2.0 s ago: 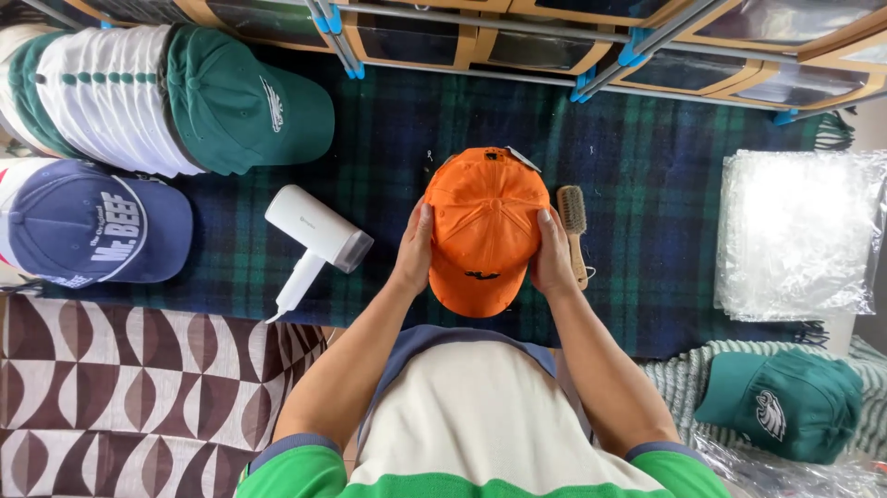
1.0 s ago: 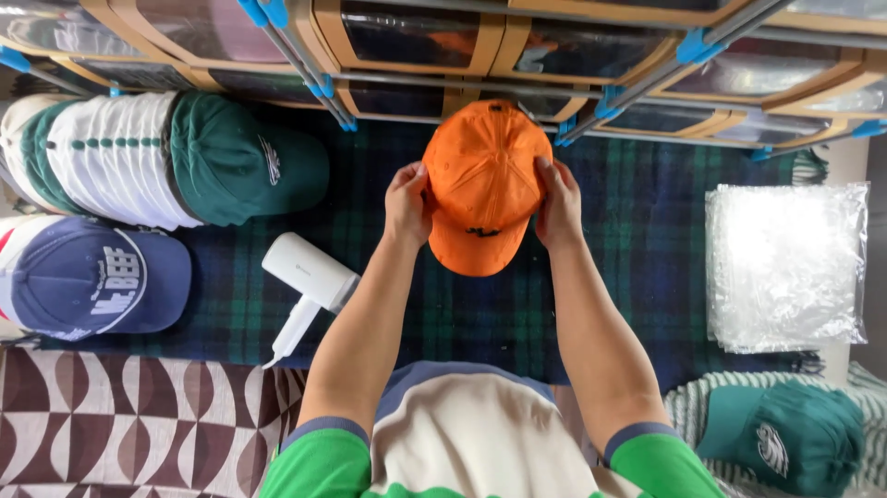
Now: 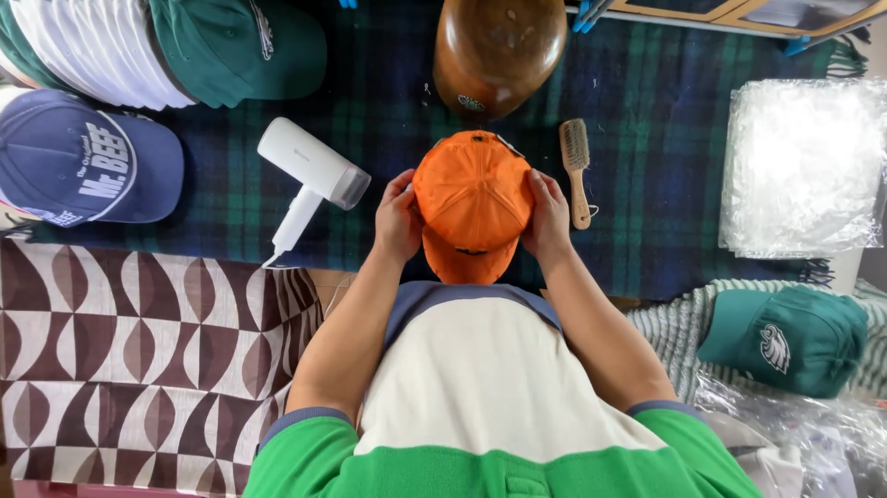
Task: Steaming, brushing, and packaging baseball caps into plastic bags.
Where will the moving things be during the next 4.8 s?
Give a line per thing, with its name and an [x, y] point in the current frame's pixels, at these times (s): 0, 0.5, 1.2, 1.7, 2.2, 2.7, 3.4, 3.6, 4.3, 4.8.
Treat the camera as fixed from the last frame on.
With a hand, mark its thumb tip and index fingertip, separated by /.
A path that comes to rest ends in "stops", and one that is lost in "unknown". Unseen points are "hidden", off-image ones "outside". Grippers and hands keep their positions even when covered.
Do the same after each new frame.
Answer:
orange baseball cap: [473, 205] [473, 201] [473, 209] [469, 214] [473, 216] [468, 210] [467, 213] [469, 217] [366, 212] [93, 173]
left hand: [411, 188]/[412, 173] [425, 190]/[423, 167] [422, 197]/[429, 180] [405, 189]/[411, 182] [416, 184]/[418, 186] [481, 186]/[476, 176] [428, 188]/[422, 181] [420, 188]/[410, 178] [297, 226]/[309, 228] [66, 221]/[86, 222]
right hand: [534, 170]/[529, 171] [518, 192]/[526, 162] [523, 205]/[520, 169] [540, 182]/[533, 175] [539, 170]/[510, 181] [531, 157]/[524, 155] [510, 180]/[508, 162] [525, 184]/[528, 168] [408, 146]/[382, 148] [95, 96]/[90, 103]

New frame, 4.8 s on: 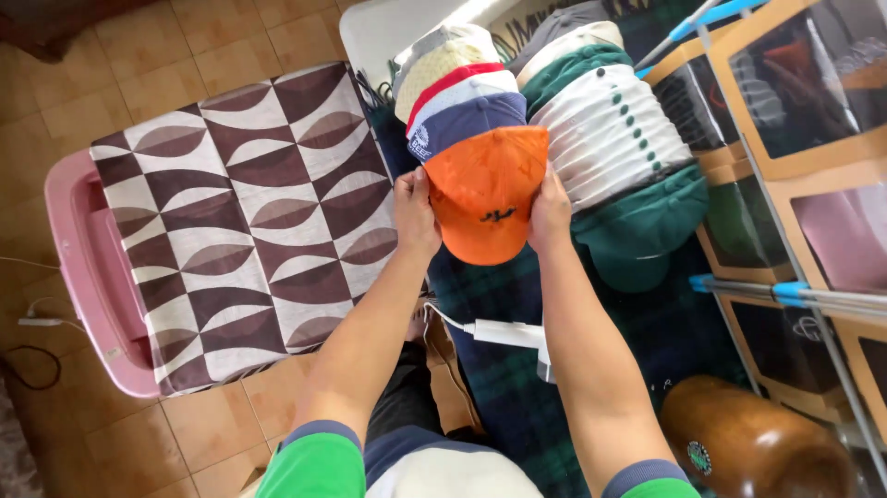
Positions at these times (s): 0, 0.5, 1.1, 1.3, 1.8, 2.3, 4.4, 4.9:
orange baseball cap: [486, 192] [478, 151] [475, 141] [475, 132] [525, 143] stops
clear plastic bag: hidden hidden hidden hidden hidden hidden outside [661, 461]
camouflage rooster cap: hidden hidden hidden hidden hidden hidden outside [637, 457]
left hand: [419, 168]/[421, 178] [420, 149]/[421, 157] [423, 54]/[421, 61] [424, 59]/[423, 68] [457, 176]/[449, 155] [547, 488]/[550, 492] outside [629, 385]/[619, 382]
right hand: [547, 165]/[530, 150] [460, 181]/[523, 154] [444, 173]/[525, 146] [442, 164]/[523, 141] [523, 293]/[561, 265] outside outside outside

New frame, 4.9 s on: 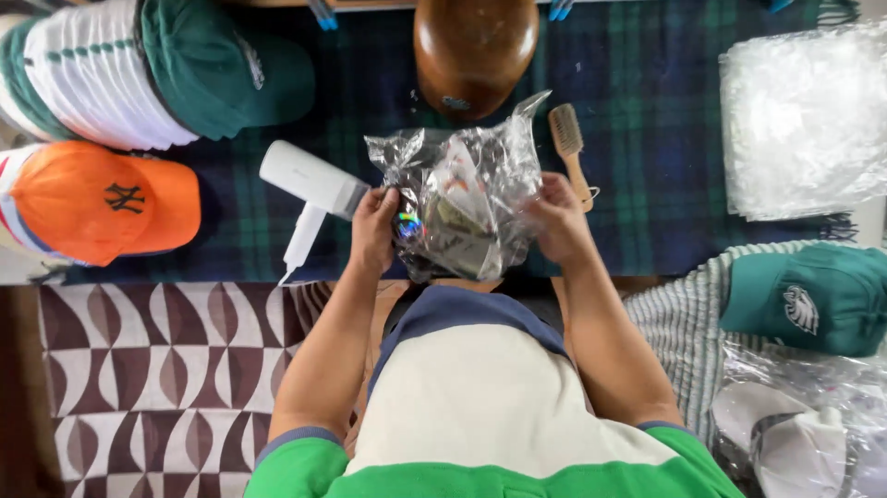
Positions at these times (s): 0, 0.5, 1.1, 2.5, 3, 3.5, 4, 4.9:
wooden brush: [570, 149] [570, 149] [570, 149] [651, 130] [646, 141] stops
clear plastic bag: [462, 194] [464, 196] [464, 194] [475, 194] [474, 195] [467, 196] [465, 197] [478, 184]
camouflage rooster cap: [450, 214] [454, 213] [429, 203] [421, 211] [424, 203] stops
left hand: [396, 191]/[396, 196] [413, 185]/[415, 193] [362, 191]/[361, 204] [531, 241]/[535, 196] [540, 238]/[541, 197] [534, 198]/[536, 155] [529, 200]/[533, 154] [535, 196]/[537, 151]
right hand: [527, 203]/[535, 183] [497, 196]/[478, 202] [568, 189]/[578, 189] [622, 177]/[643, 165] [563, 160]/[566, 155] [533, 132]/[547, 129] [547, 124]/[550, 128] [590, 156]/[594, 162]

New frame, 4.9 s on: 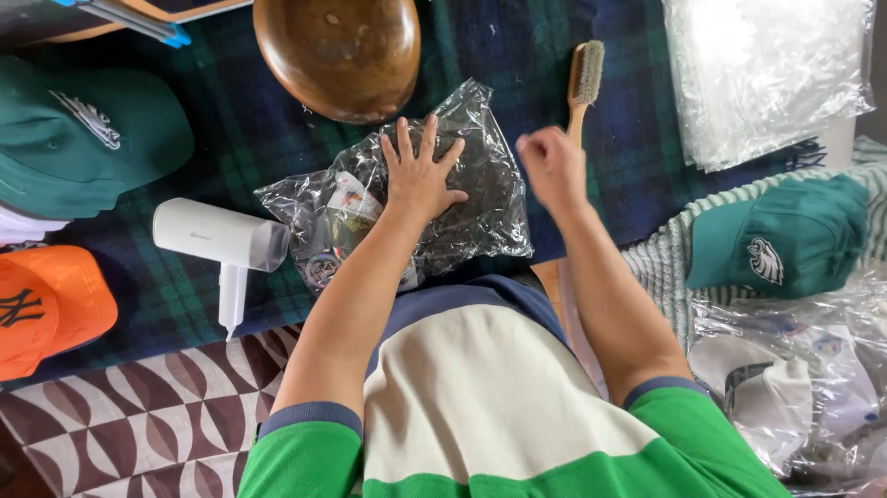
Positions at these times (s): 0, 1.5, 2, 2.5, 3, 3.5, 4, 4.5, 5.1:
clear plastic bag: [402, 196] [403, 203] [410, 204] [411, 201] [419, 201] [421, 199] [418, 198] [422, 201] [424, 204]
camouflage rooster cap: [342, 232] [370, 245] stops
left hand: [467, 197]/[460, 144] [492, 233]/[478, 181] [490, 232]/[470, 181] [503, 235]/[482, 187] [500, 249]/[481, 198] [502, 249]/[482, 198] [502, 250]/[481, 199] [504, 248]/[482, 198] [413, 259]/[388, 232]
right hand: [520, 139]/[527, 144] [501, 194]/[519, 188] [558, 172]/[556, 172] [524, 222]/[541, 215] [576, 202]/[573, 205] [536, 230]/[557, 235] [548, 234]/[554, 239] [563, 242]/[572, 225] [502, 185]/[516, 160]

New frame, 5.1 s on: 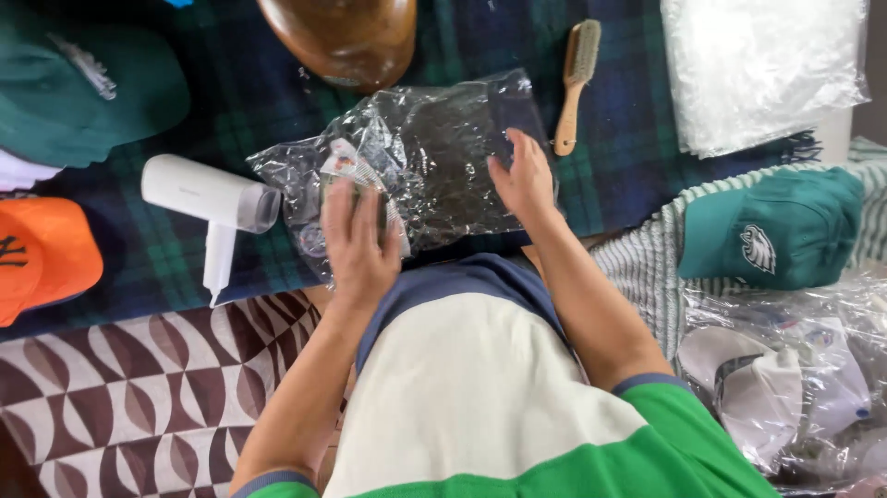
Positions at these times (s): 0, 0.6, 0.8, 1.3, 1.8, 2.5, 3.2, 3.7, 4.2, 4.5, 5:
clear plastic bag: [413, 173] [436, 180] [440, 183] [454, 188] [437, 189] [419, 190] stops
camouflage rooster cap: [346, 201] [346, 201] [346, 201] [368, 209] [714, 78] [384, 181] [357, 151] [317, 12] [364, 20] [341, 7] [346, 36]
left hand: [397, 220]/[371, 189] [316, 224]/[302, 230] [309, 223]/[311, 226] [304, 215]/[312, 215] [294, 234]/[298, 233] [361, 196]/[343, 179] [325, 139]/[324, 133] outside outside outside [231, 19]/outside
right hand: [492, 159]/[507, 134] [536, 133]/[520, 149] [548, 120]/[496, 137] [423, 213]/[412, 200] [718, 100]/[733, 75] [383, 220]/[366, 226] [398, 146]/[386, 64] outside outside outside outside

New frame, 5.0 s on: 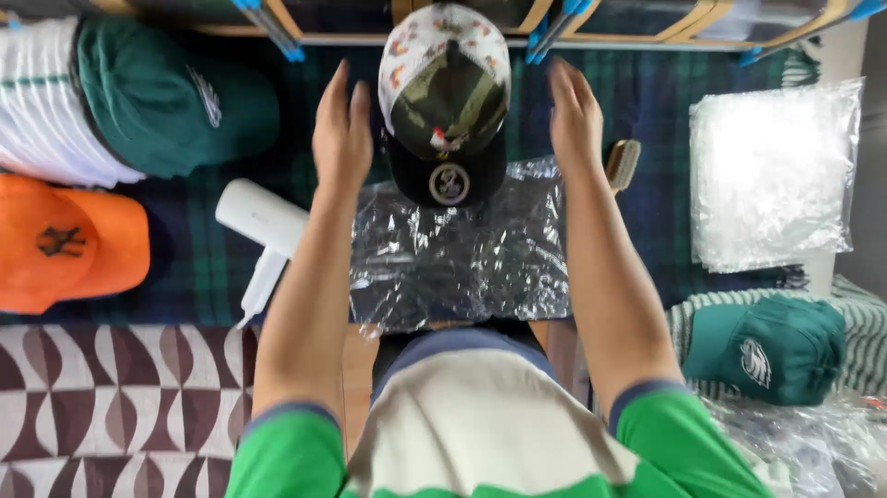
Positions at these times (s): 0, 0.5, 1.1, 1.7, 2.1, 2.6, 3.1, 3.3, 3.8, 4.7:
clear plastic bag: [460, 249] [471, 248] [469, 253] [478, 246] [477, 257] [467, 275] [465, 275] [464, 276] [476, 271] [475, 250]
left hand: [361, 101]/[346, 77] [371, 292]/[356, 295] [359, 282]/[321, 270] [359, 197]/[347, 202] [370, 295]/[334, 286] [363, 328]/[363, 328] [360, 349]/[364, 352] [355, 343]/[358, 343] [361, 343]/[348, 337] [438, 293]/[420, 251]
right hand: [559, 80]/[547, 75] [587, 291]/[607, 283] [608, 227]/[623, 218] [565, 166]/[573, 153] [399, 267]/[393, 260] [338, 214]/[335, 203] [348, 197]/[343, 186] [333, 224]/[333, 201] [444, 235]/[456, 206] [483, 277]/[505, 244]

